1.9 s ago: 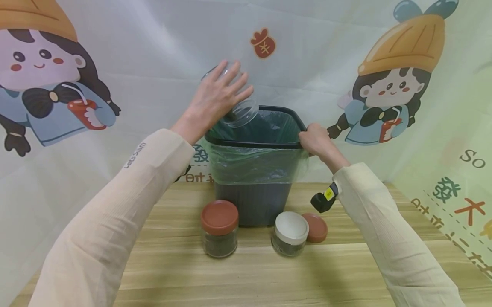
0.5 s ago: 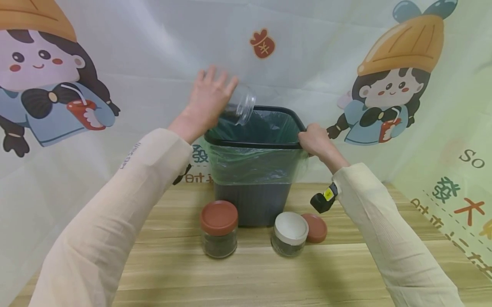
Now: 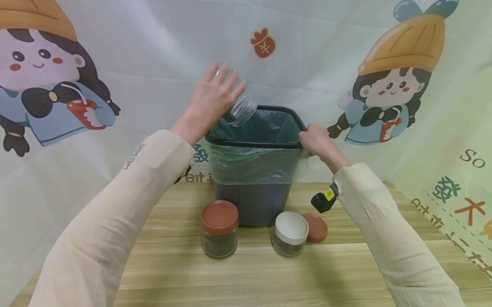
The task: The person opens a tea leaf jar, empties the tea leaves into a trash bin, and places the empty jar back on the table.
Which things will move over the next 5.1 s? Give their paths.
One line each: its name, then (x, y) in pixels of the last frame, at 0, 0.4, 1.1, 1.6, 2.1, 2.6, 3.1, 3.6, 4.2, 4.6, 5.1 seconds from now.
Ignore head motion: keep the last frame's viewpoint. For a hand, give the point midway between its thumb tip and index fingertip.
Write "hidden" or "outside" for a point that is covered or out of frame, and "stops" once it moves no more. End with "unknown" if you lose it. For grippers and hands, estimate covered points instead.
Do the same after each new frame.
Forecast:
open clear jar: (233, 97) (235, 99) (236, 104) (235, 105) (229, 101) (231, 98) (237, 111) (235, 108) (235, 106) (234, 104) (225, 98)
left hand: (225, 98) (232, 99) (235, 104) (227, 100) (217, 109) (222, 94) (236, 110) (236, 108) (232, 102) (224, 99) (217, 102)

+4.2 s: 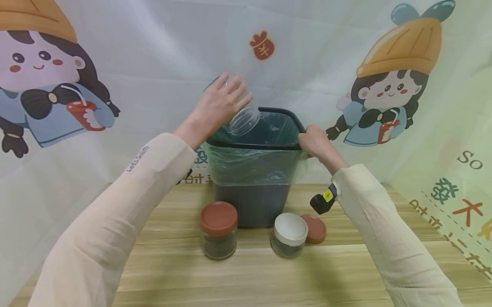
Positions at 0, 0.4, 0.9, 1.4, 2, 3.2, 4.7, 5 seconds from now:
open clear jar: (234, 107) (233, 106) (224, 100) (212, 94) (179, 98) (238, 218) (258, 252) (258, 250)
left hand: (231, 104) (223, 101) (216, 103) (204, 98) (180, 104) (234, 219) (247, 252) (245, 253)
right hand: (294, 140) (294, 139) (294, 139) (291, 137) (300, 136) (250, 217) (253, 244) (252, 243)

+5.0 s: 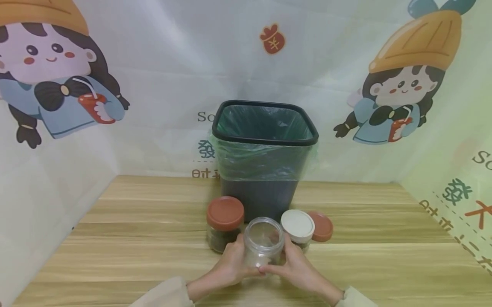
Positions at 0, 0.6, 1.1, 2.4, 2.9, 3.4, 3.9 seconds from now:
open clear jar: (264, 246) (263, 240) (261, 229) stops
small tea jar with white lid: (296, 239) (296, 239) (296, 239) (294, 238) (294, 238) (292, 251) (287, 262)
white jar lid: (298, 224) (298, 224) (298, 224) (297, 225) (296, 226) (296, 237) (291, 250)
left hand: (251, 248) (246, 254) (249, 246) (276, 247) (280, 243) (277, 248) (269, 253)
right hand: (259, 238) (260, 245) (261, 238) (290, 224) (286, 221) (288, 233) (284, 244)

